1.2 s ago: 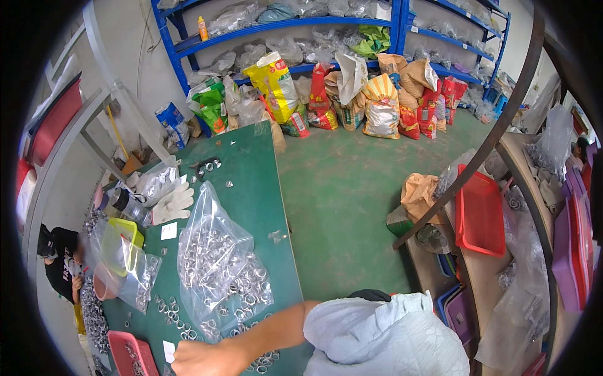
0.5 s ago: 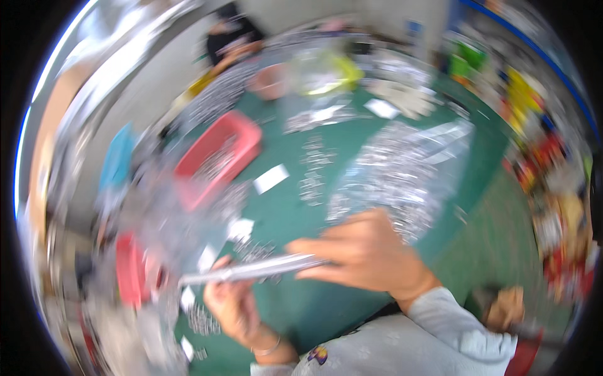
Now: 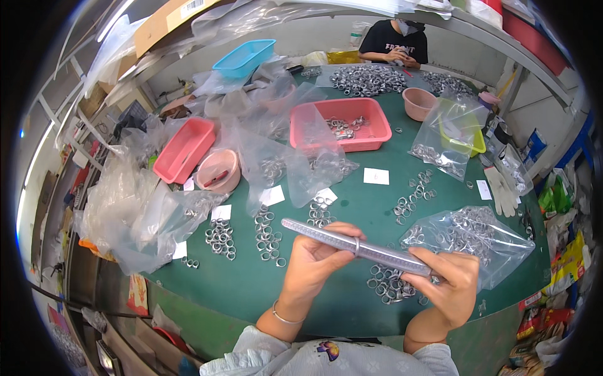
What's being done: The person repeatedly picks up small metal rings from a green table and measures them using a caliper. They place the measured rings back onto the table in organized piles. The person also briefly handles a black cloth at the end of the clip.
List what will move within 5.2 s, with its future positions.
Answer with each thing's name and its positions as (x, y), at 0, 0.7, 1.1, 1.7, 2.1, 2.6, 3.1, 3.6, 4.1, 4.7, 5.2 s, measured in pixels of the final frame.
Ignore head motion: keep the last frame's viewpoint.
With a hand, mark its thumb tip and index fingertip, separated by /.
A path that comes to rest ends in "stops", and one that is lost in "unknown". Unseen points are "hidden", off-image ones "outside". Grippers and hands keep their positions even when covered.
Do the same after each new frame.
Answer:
tapered metal ring sizing stick: (356, 247) (329, 243) (324, 249) (316, 252) (319, 250) (302, 252) (294, 274) (341, 290) (438, 283) (515, 269) (504, 276)
small metal ring: (357, 246) (352, 253) (345, 257) (338, 263) (342, 260) (325, 261) (242, 248) (284, 258) (387, 214) hidden hidden
left hand: (352, 256)/(355, 228) (351, 265)/(357, 243) (342, 268)/(350, 244) (337, 276)/(346, 251) (342, 276)/(352, 248) (322, 272)/(328, 246) (238, 253)/(243, 236) (274, 261)/(285, 249) (388, 220)/(390, 210) (396, 197)/(396, 184) (304, 363)/(305, 355)
right hand: (403, 280)/(417, 252) (370, 280)/(379, 255) (365, 282)/(376, 258) (357, 287)/(368, 265) (359, 285)/(373, 263) (346, 284)/(352, 266) (334, 296)/(341, 286) (369, 314)/(376, 302) (441, 312)/(450, 306) (512, 276)/(515, 278) (508, 294)/(517, 288)

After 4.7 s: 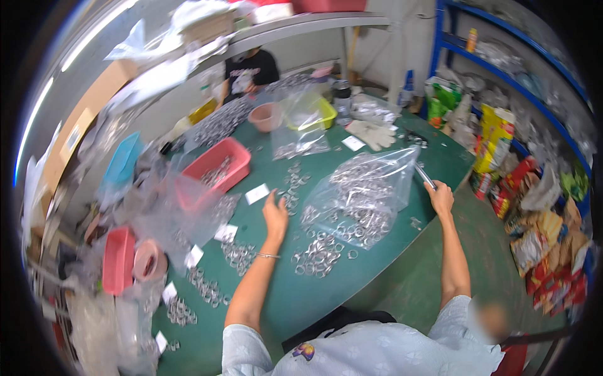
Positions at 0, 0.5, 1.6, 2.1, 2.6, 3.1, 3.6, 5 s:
tapered metal ring sizing stick: (425, 177) (419, 189) stops
black cloth with strap: hidden hidden (331, 373) (321, 370) (329, 338) (360, 318) (491, 171) (172, 316)
left hand: (281, 198)/(276, 190) (310, 366)/(306, 360) outside outside outside (274, 352)/(265, 349) (274, 366)/(265, 363) outside
right hand: (427, 183)/(433, 183) (421, 197)/(425, 187) (353, 348)/(347, 340) (333, 354)/(332, 346) (331, 341)/(332, 334) (393, 294)/(393, 297) (495, 25)/(489, 57) (130, 287)/(151, 304)

